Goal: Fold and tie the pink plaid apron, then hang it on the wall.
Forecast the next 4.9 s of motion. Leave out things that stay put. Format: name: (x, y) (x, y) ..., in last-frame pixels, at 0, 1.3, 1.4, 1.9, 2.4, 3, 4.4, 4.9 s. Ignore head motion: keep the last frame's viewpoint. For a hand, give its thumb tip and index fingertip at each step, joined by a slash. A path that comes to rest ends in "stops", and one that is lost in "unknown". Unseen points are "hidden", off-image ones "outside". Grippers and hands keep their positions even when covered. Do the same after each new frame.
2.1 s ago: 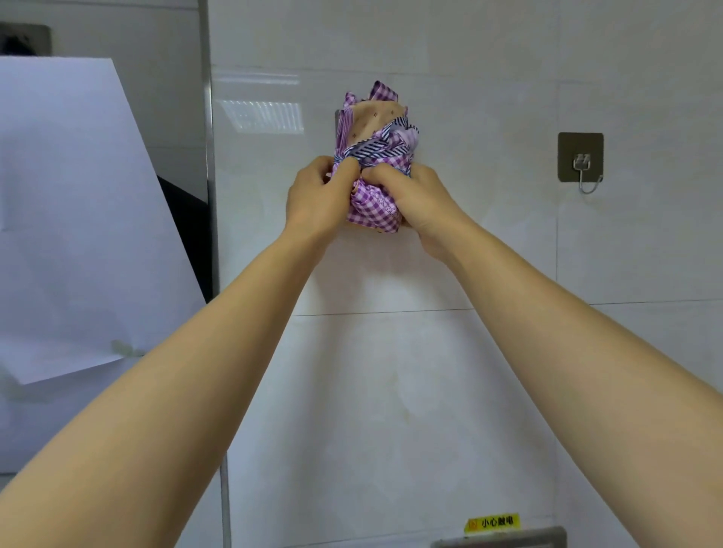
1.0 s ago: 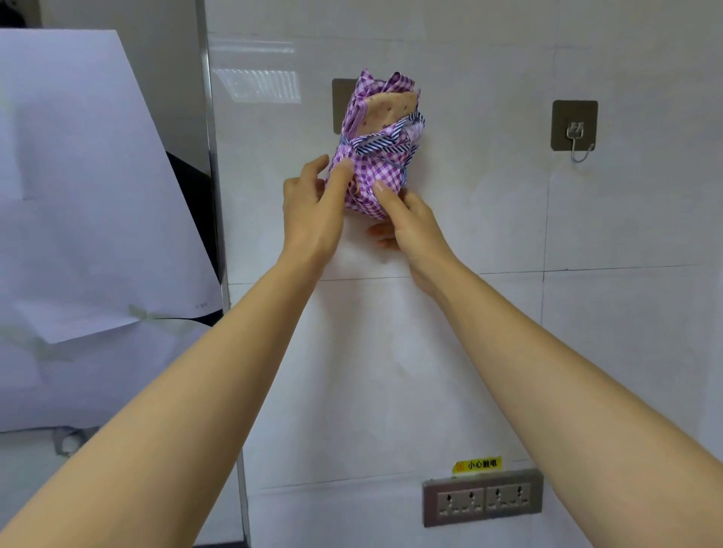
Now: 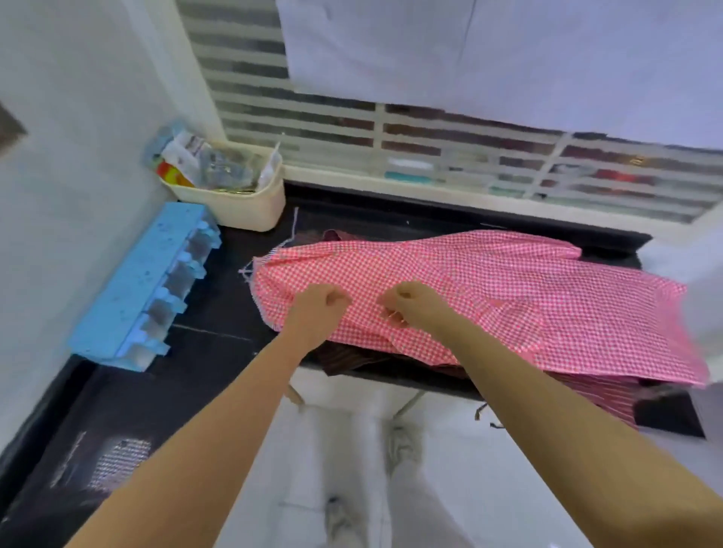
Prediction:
pink plaid apron: (486, 299) (458, 272) (459, 275) (471, 289) (563, 352) outside outside outside
left hand: (347, 298)/(349, 305) (323, 289)/(320, 297) (344, 293)/(338, 297) (340, 303)/(319, 275) (463, 366)/(468, 379) outside outside/(508, 524) outside
right hand: (386, 301)/(389, 316) (355, 297)/(362, 252) (340, 300)/(345, 250) (408, 342)/(399, 332) (519, 437)/(506, 415) outside outside outside

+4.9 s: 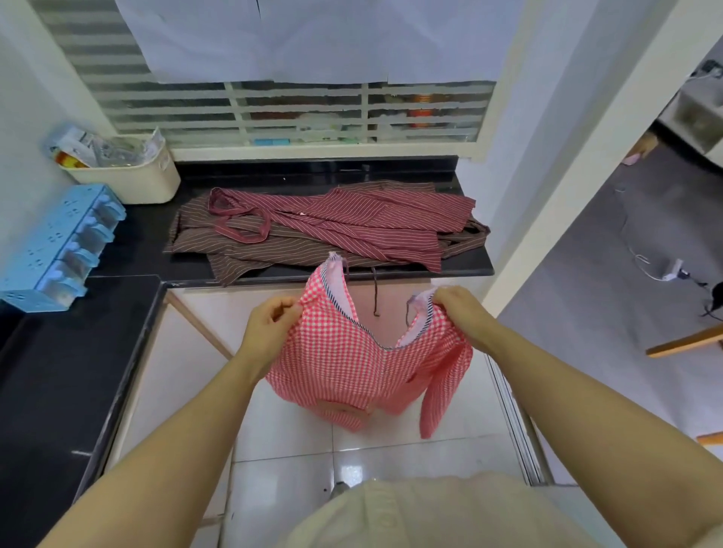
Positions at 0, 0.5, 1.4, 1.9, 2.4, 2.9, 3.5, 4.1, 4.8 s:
pink plaid apron: (361, 362) (359, 374) (349, 387) (356, 389) (364, 384) (377, 380) (360, 375) (347, 378) (352, 378)
left hand: (298, 309)/(308, 309) (319, 312)/(331, 319) (347, 318)/(353, 312) (316, 347)/(307, 351) (354, 332)/(351, 313) (356, 316)/(358, 322) (393, 320)/(372, 325) (354, 321)/(352, 327) (338, 315)/(331, 306)
right hand: (432, 295)/(429, 307) (416, 298)/(418, 308) (351, 315)/(350, 323) (381, 323)/(401, 332) (370, 326)/(378, 331) (376, 322)/(383, 330) (379, 300)/(377, 296) (368, 342)/(375, 321) (405, 301)/(393, 307)

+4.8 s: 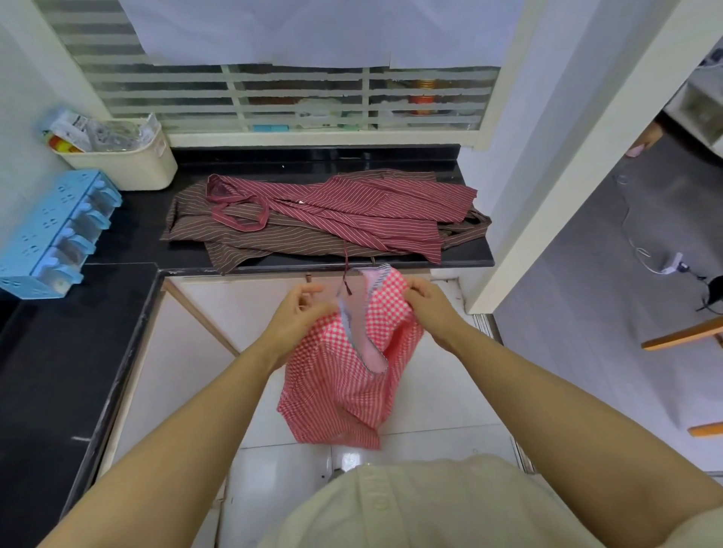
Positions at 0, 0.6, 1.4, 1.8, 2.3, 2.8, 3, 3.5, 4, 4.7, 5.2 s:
pink plaid apron: (350, 367) (364, 383) (377, 331) (376, 347) (376, 333) (375, 334) (375, 323) (368, 319) (379, 312) (402, 326) (393, 333)
left hand: (337, 304)/(330, 295) (313, 328)/(304, 334) (363, 214)/(360, 230) (340, 257)/(345, 264) (353, 199)/(340, 209) (351, 218)/(340, 220) (326, 226)/(317, 224) (321, 177)/(327, 177) (336, 237)/(342, 255) (229, 291)/(220, 302) (371, 256)/(377, 267)
right hand: (404, 291)/(393, 298) (417, 307)/(429, 319) (390, 230)/(389, 242) (407, 270)/(412, 270) (400, 220)/(403, 219) (384, 237)/(378, 238) (391, 204)/(386, 199) (365, 215)/(360, 224) (387, 221)/(385, 235) (408, 239)/(410, 256) (388, 262)/(387, 250)

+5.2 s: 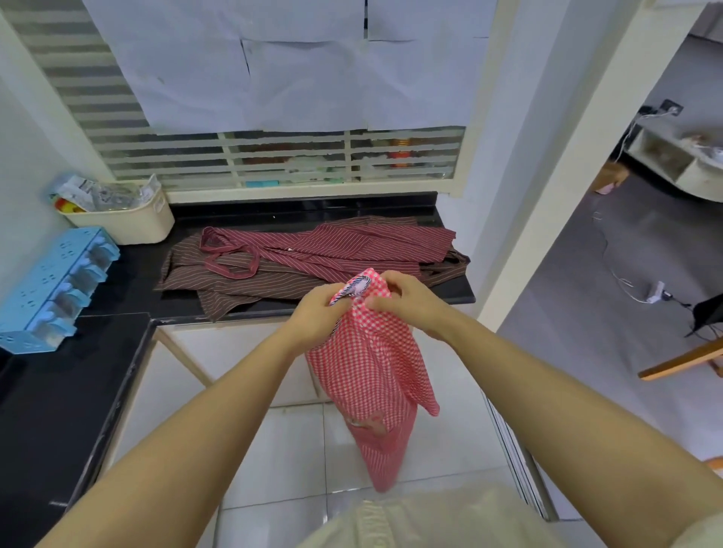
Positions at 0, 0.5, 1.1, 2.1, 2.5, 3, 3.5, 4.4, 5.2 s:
pink plaid apron: (373, 371) (328, 363) (317, 367) (347, 355) (353, 348) (339, 351) (342, 391) (343, 356) (340, 335)
left hand: (349, 298)/(356, 308) (301, 273)/(313, 268) (291, 269)/(304, 264) (267, 281)/(270, 284) (283, 275)/(287, 283) (282, 273)/(243, 264) (292, 336)/(301, 336) (328, 301)/(337, 307) (290, 275)/(311, 279)
right hand: (364, 303)/(364, 291) (340, 399)/(330, 377) (317, 373)/(324, 356) (398, 306)/(398, 319) (393, 310)/(394, 318) (372, 329)/(365, 324) (390, 326)/(382, 325) (399, 280)/(393, 304) (377, 320)/(367, 333)

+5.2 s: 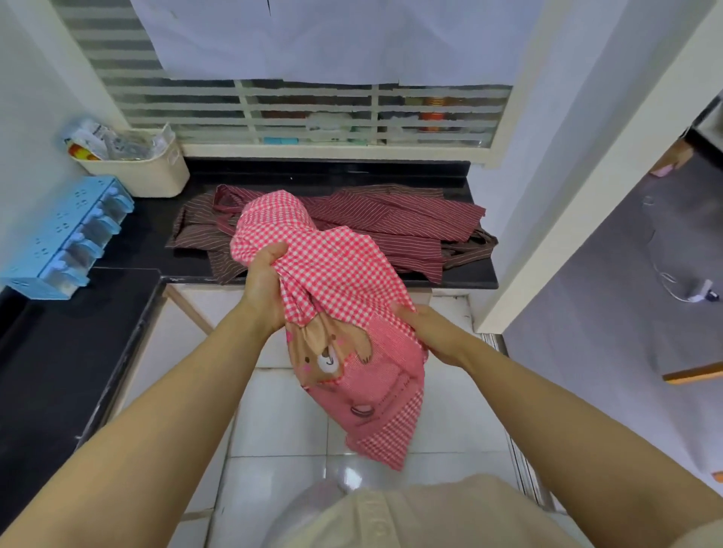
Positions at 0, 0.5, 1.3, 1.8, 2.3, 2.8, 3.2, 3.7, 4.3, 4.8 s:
pink plaid apron: (345, 316) (325, 231) (275, 184) (301, 186) (319, 183) (322, 182) (341, 186) (362, 199) (345, 208) (324, 211)
left hand: (295, 247)/(318, 253) (244, 151)/(262, 156) (285, 180)/(279, 201) (334, 180)/(311, 215) (302, 182)/(301, 193) (317, 173)/(328, 192) (379, 204)/(338, 233) (385, 251)/(392, 257) (311, 219)/(314, 218) (270, 217)/(278, 222)
right hand: (387, 304)/(375, 316) (381, 246)/(390, 253) (337, 177)/(339, 183) (360, 191)/(365, 200) (393, 162)/(392, 177) (417, 191)/(425, 200) (444, 165)/(443, 177) (471, 197)/(474, 201) (395, 189)/(397, 190) (348, 184)/(349, 185)

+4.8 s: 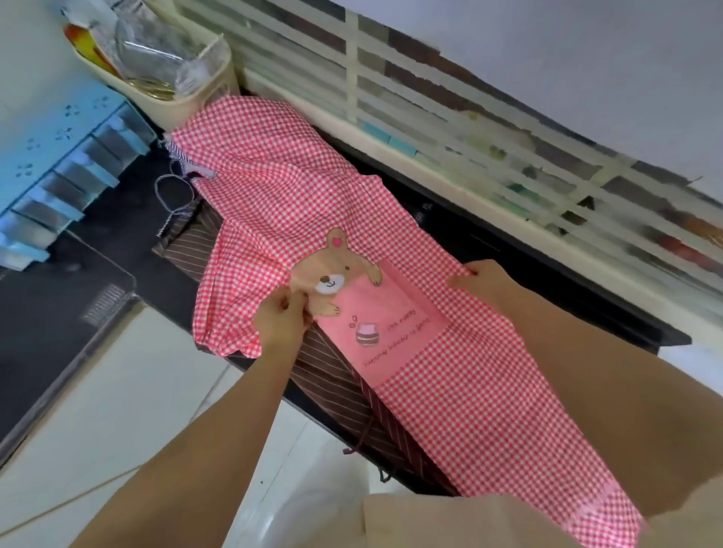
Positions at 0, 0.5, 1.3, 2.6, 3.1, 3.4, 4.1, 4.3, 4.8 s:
pink plaid apron: (384, 316) (373, 324) (370, 307) (388, 316) (384, 316) (373, 313) (379, 311) stops
left hand: (298, 290)/(307, 304) (307, 290)/(305, 296) (402, 414)/(390, 414) outside (532, 533)/outside (508, 544)/outside (517, 474)/(497, 437) (485, 433)/(477, 392) (432, 352)/(435, 314)
right hand: (449, 283)/(450, 283) (431, 265)/(437, 270) (577, 386)/(590, 403) (667, 490)/(663, 479) (666, 467)/(693, 501) (648, 479)/(649, 486) (655, 423)/(664, 401) (519, 420)/(533, 369) (462, 388)/(475, 355)

